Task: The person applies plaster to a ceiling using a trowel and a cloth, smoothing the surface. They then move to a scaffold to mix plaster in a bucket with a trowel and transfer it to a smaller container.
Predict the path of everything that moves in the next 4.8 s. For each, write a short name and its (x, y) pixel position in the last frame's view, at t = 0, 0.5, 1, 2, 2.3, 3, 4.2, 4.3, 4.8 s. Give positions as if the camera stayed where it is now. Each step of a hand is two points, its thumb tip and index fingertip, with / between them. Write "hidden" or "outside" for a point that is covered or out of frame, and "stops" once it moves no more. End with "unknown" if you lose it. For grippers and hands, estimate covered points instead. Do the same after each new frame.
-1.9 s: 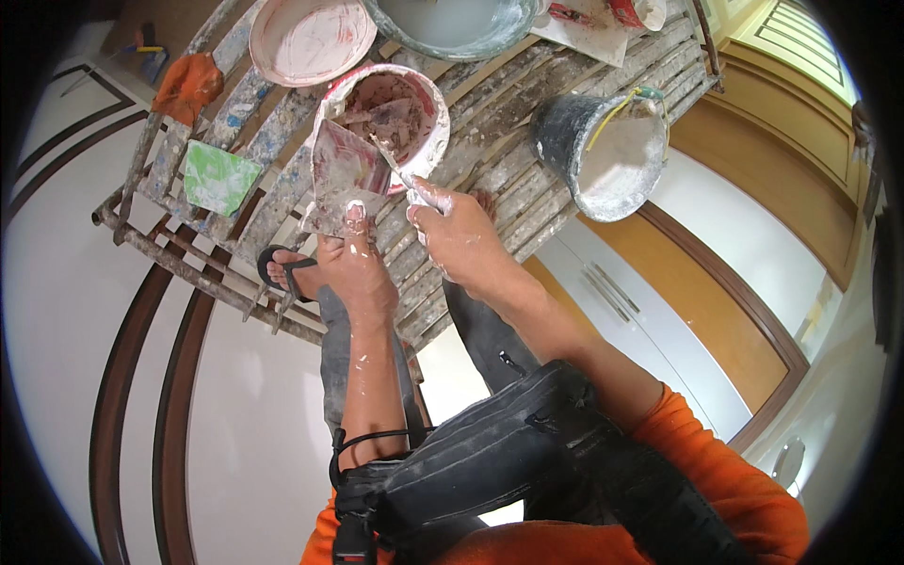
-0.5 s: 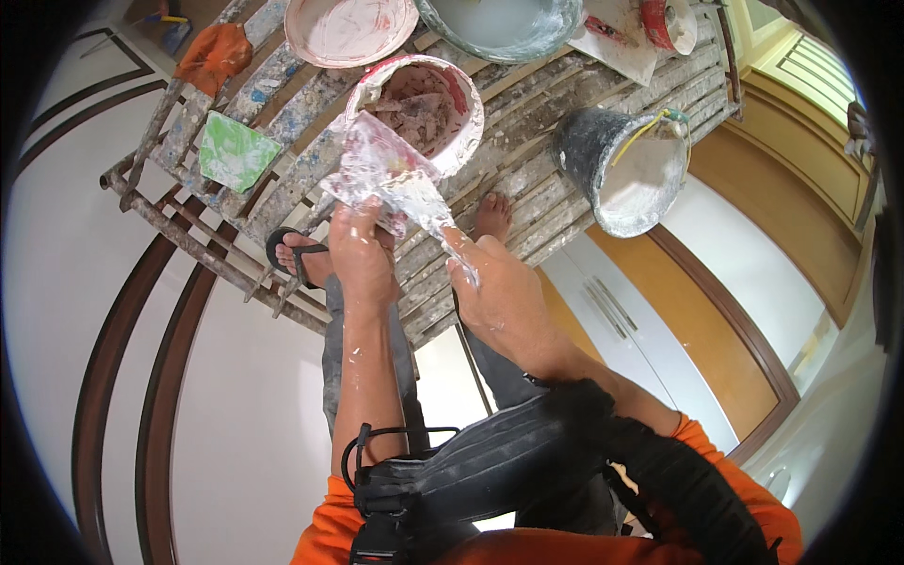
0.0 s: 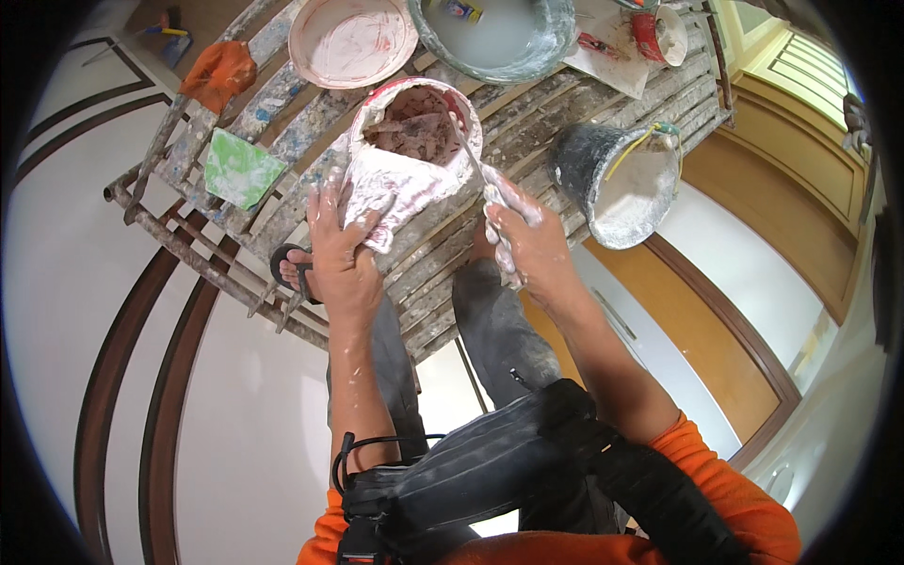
pink-stained square plastic scraper: (393, 195) (374, 197) (380, 196) (395, 209) (398, 210) (401, 209) (406, 211) (392, 210) (359, 189)
putty knife with plaster-caked handle: (480, 172) (442, 226) (455, 219) (447, 215) (440, 206) (465, 182) (472, 180) (450, 218) (469, 196)
left hand: (358, 244)/(376, 206) (384, 221)/(356, 200) (388, 222)/(381, 216) (399, 230)/(394, 218) (394, 237)/(391, 222) (398, 238)/(396, 224) (388, 244)/(389, 228) (373, 243)/(374, 220) (349, 235)/(347, 213)
right hand: (487, 213)/(480, 191) (453, 264)/(452, 235) (463, 261)/(459, 232) (461, 245)/(454, 219) (453, 238)/(446, 214) (479, 224)/(475, 203) (477, 215)/(475, 191) (469, 259)/(462, 225) (471, 220)/(460, 199)

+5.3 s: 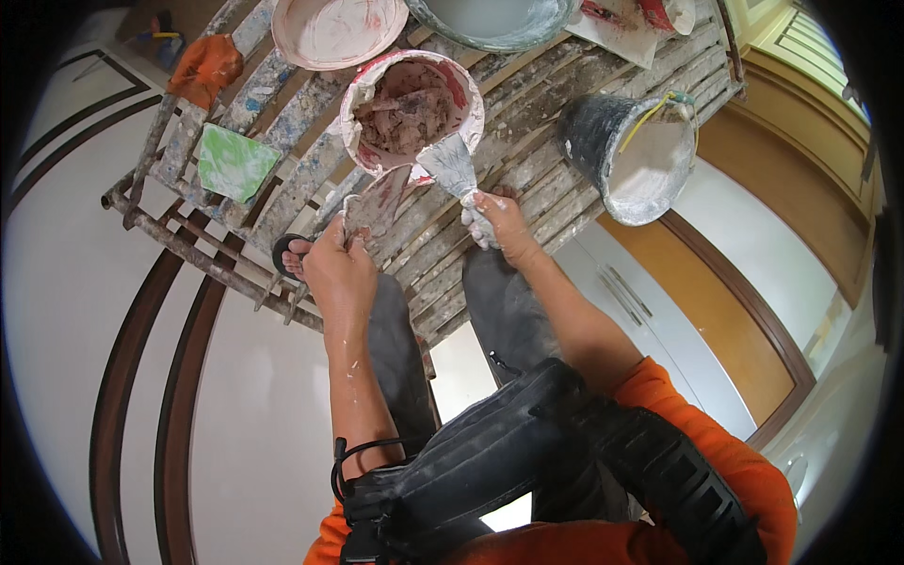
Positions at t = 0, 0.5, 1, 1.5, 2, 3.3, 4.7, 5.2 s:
pink-stained square plastic scraper: (376, 206) (339, 228) (232, 190) (244, 181) stops
putty knife with plaster-caked handle: (468, 195) (519, 248) (450, 290) (351, 286) (333, 244) (402, 197) (358, 192) (361, 193)
putty knife with brown wooden handle: (395, 103) (395, 103) (395, 103) (395, 103) (414, 122) (490, 90) (400, 99) (400, 81)
left hand: (357, 241)/(353, 227) (329, 248)/(329, 234) (246, 206)/(239, 203) (386, 285)/(388, 276) (358, 251)/(356, 252) (412, 207)/(420, 190) (371, 197)/(373, 181) (372, 200)/(376, 183)
right hand: (474, 195)/(461, 207) (521, 256)/(509, 264) (457, 310)/(458, 304) (423, 252)/(413, 226) (413, 113)/(404, 116) (528, 142)/(513, 107) (446, 100)/(435, 88) (459, 103)/(429, 74)

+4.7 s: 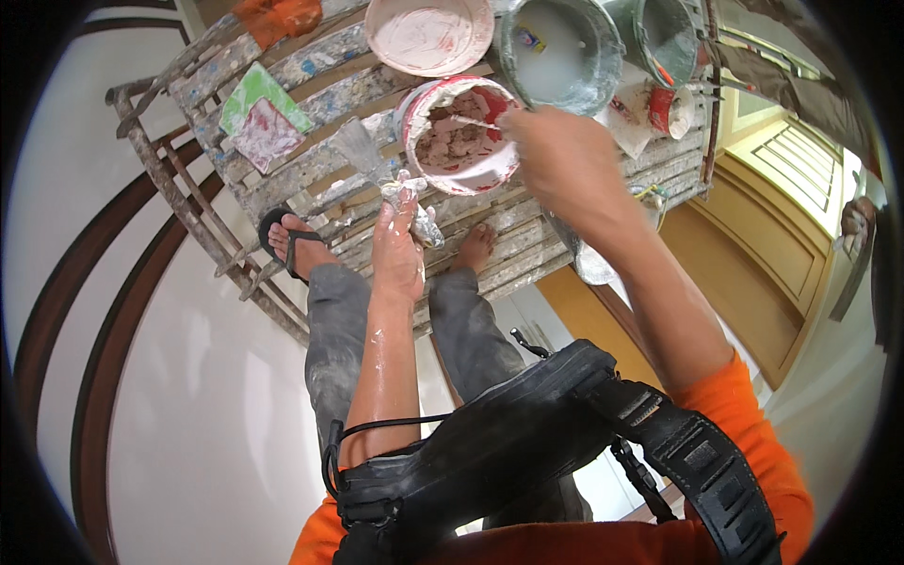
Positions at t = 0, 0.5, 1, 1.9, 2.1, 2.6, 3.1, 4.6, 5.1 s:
putty knife with plaster-caked handle: (391, 186) (394, 189) (394, 180) (385, 186) (388, 184) (380, 175) (388, 182) (448, 211) (439, 204)
putty knife with brown wooden handle: (494, 127) (502, 114) (523, 86) (471, 182) (444, 198) (430, 160) (432, 164) (492, 186) (490, 190)
left hand: (406, 195)/(404, 182) (407, 198)/(407, 185) (410, 194)/(411, 181) (402, 191)/(406, 179) (399, 189)/(405, 177) (397, 184)/(407, 174) (399, 190)/(411, 181) (453, 225)/(443, 216) (446, 223)/(436, 216)
right hand: (529, 144)/(522, 130) (540, 150)/(525, 119) (552, 120)/(542, 85) (495, 231)/(493, 188) (454, 236)/(453, 200) (440, 190)/(438, 171) (447, 206)/(452, 178) (493, 219)/(489, 200) (487, 219)/(483, 210)

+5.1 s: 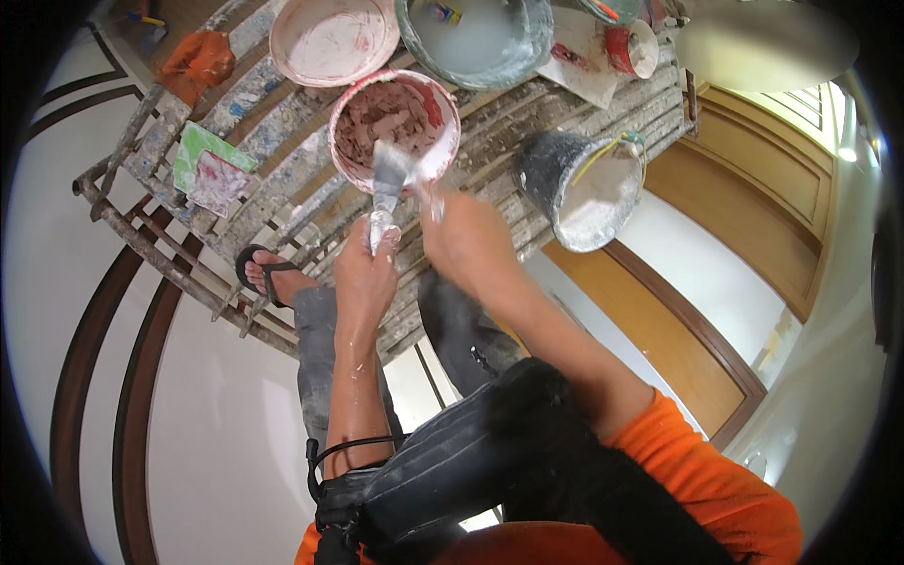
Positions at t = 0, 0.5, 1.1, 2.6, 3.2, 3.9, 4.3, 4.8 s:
putty knife with plaster-caked handle: (381, 212) (357, 208) (362, 203) (379, 204) (384, 200) (371, 201) (374, 208) (343, 214)
putty knife with brown wooden handle: (424, 186) (387, 215) (499, 138) (422, 151) (413, 176) (429, 143) (431, 220) (406, 205)
left hand: (390, 230)/(383, 224) (370, 230)/(367, 221) (364, 222)/(367, 226) (383, 233)/(363, 213) (387, 233)/(371, 214) (377, 230)/(355, 209) (379, 239)/(356, 214) (347, 243)/(337, 213)
right hand: (424, 218)/(425, 208) (405, 244)/(396, 225) (498, 151)/(490, 135) (426, 182)/(427, 175) (415, 205)/(409, 187) (442, 168)/(442, 158) (447, 244)/(444, 215) (428, 229)/(421, 209)

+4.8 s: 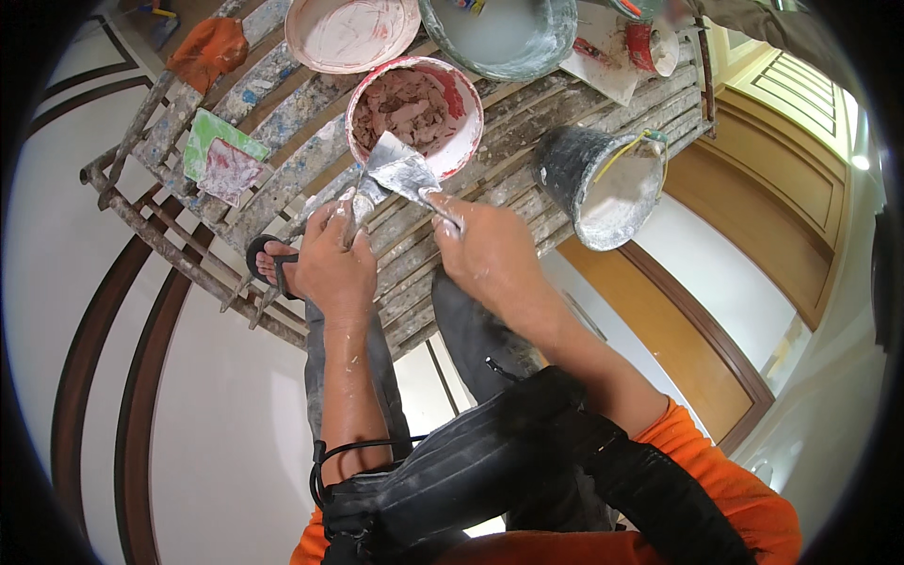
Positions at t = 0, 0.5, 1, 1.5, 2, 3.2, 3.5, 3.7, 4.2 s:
putty knife with plaster-caked handle: (359, 205) (360, 208) (374, 201) (369, 204) (367, 209) (369, 197) (388, 199) (387, 199) (372, 186)
putty knife with brown wooden handle: (425, 196) (441, 174) (441, 168) (437, 167) (431, 178) (503, 176) (489, 168) (485, 163) (521, 166)
left hand: (363, 235)/(353, 203) (356, 240)/(346, 212) (365, 233)/(358, 202) (365, 238)/(357, 205) (360, 240)/(352, 207) (377, 231)/(355, 206) (390, 222)/(373, 199) (392, 222)/(374, 203) (384, 206)/(359, 192)
right hand: (448, 222)/(441, 201) (452, 197)/(447, 180) (448, 193)/(447, 176) (446, 190)/(444, 178) (435, 200)/(436, 184) (509, 180)/(498, 183) (491, 168)/(484, 178) (492, 160)/(484, 172) (517, 165)/(501, 171)

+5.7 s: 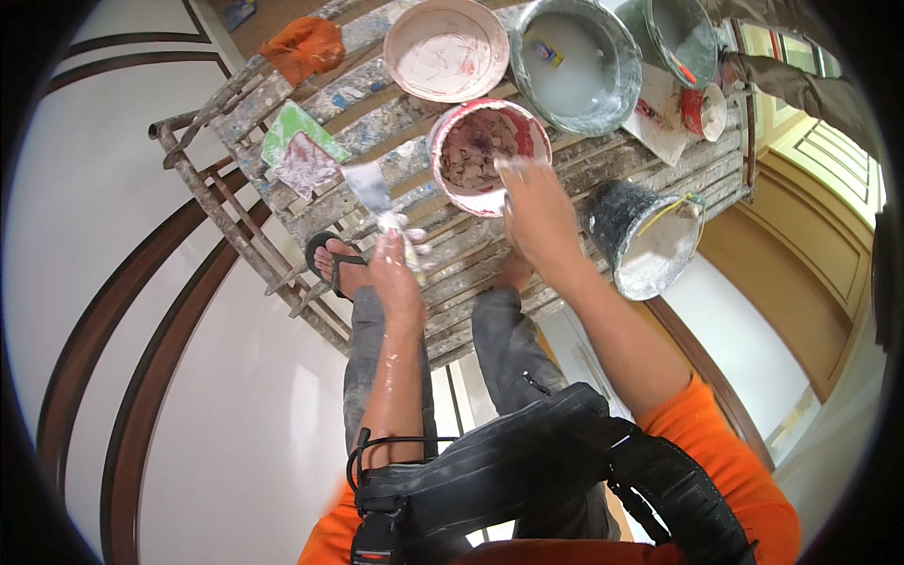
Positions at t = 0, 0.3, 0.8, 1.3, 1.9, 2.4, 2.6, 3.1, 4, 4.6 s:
putty knife with plaster-caked handle: (388, 220) (513, 310) (539, 337) (534, 339) (606, 312) (647, 110) outside (636, 192) (708, 367) (670, 315)
left hand: (397, 233)/(405, 226) (514, 329)/(518, 313) (407, 218)/(407, 212) (319, 237)/(315, 234) (251, 204)/(263, 213) (265, 214)/(282, 222) (265, 213)/(281, 222) (282, 161)/(279, 161) (272, 173)/(281, 178) (388, 35)/(394, 27)
right hand: (509, 205)/(505, 177) (500, 345)/(511, 318) (525, 357)/(527, 342) (526, 362)/(524, 349) (578, 330)/(578, 313) (618, 109)/(599, 91) outside (641, 222)/(657, 196) (664, 331)/(681, 313) (650, 326)/(667, 314)

